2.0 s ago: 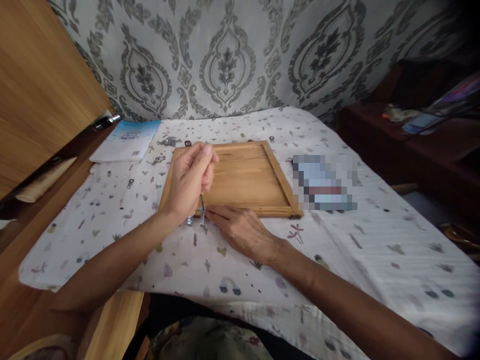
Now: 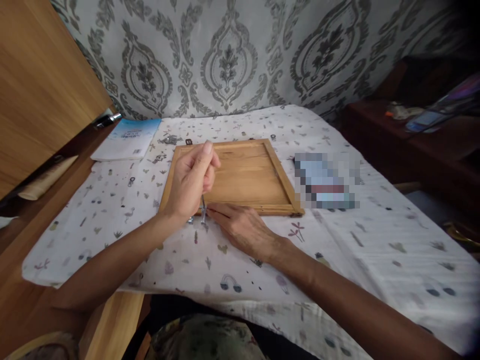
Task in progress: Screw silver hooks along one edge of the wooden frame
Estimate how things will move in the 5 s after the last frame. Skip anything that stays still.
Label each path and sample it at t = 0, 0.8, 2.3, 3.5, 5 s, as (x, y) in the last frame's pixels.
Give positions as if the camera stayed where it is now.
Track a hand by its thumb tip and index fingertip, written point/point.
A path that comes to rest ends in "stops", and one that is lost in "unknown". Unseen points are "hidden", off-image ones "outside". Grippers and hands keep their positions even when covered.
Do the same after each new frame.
yellow and black screwdriver: (202, 193) (203, 188) (198, 193) (140, 189) (140, 189)
left hand: (216, 138)/(214, 169) (219, 126)/(214, 169) (221, 137)/(215, 170) (158, 164)/(154, 160) (207, 209)/(204, 212)

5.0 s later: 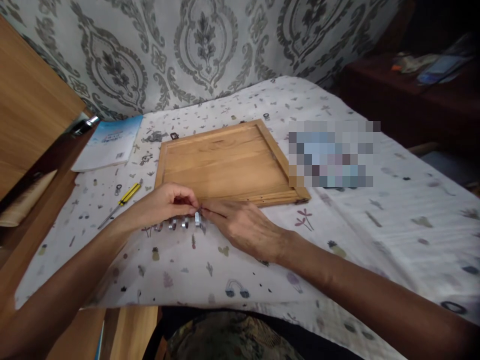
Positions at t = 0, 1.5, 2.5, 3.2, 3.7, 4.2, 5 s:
yellow and black screwdriver: (124, 200) (124, 200) hidden (125, 187) (169, 182) (165, 187) (174, 189)
left hand: (198, 211)/(196, 215) (202, 210)/(196, 214) (164, 181)/(168, 185) (131, 189)/(124, 194) (173, 159)/(163, 156) (137, 133)/(160, 174) (178, 150)/(171, 182)

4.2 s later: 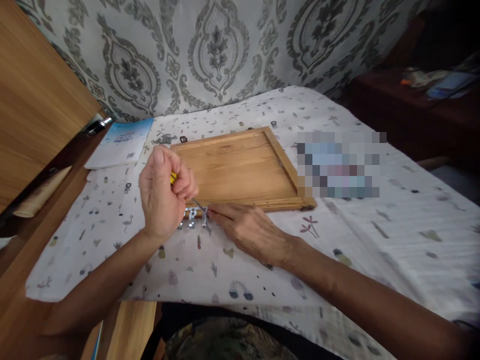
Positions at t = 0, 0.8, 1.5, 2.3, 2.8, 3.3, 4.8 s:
yellow and black screwdriver: (181, 186) (189, 189) (187, 187) (191, 195) (197, 193) (186, 189) (199, 188)
left hand: (163, 136)/(177, 174) (195, 152)/(187, 182) (190, 145)/(189, 172) (206, 157)/(191, 170) (203, 145)/(196, 168) (150, 112)/(190, 167) (216, 160)/(202, 179)

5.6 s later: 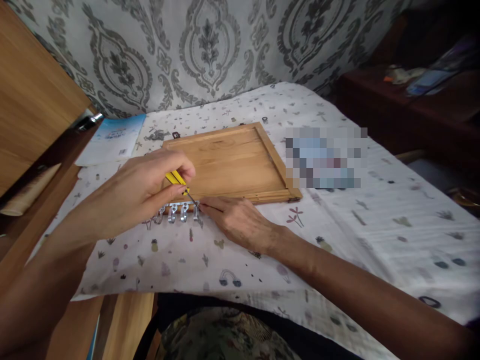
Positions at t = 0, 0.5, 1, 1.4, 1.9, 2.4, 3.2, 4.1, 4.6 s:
left hand: (178, 183)/(190, 180) (187, 163)/(184, 164) (189, 169)/(185, 161) (186, 178)/(189, 165) (182, 174)/(180, 170) (180, 170)/(183, 160) (202, 140)/(203, 145) (198, 126)/(197, 151) (194, 128)/(192, 159)

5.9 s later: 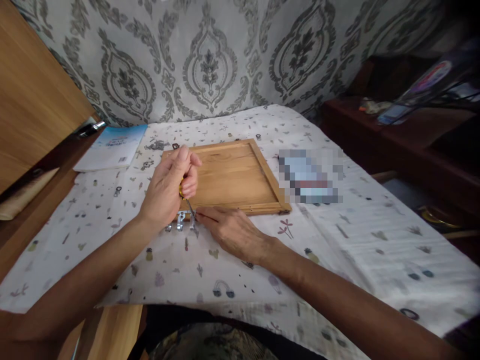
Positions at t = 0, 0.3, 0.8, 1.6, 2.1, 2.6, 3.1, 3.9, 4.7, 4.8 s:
left hand: (196, 140)/(198, 167) (199, 165)/(201, 171) (190, 149)/(190, 168) (206, 157)/(204, 187) (198, 146)/(201, 181) (197, 146)/(194, 175) (197, 150)/(197, 173) (193, 154)/(195, 166) (191, 155)/(188, 164) (194, 158)/(192, 167)

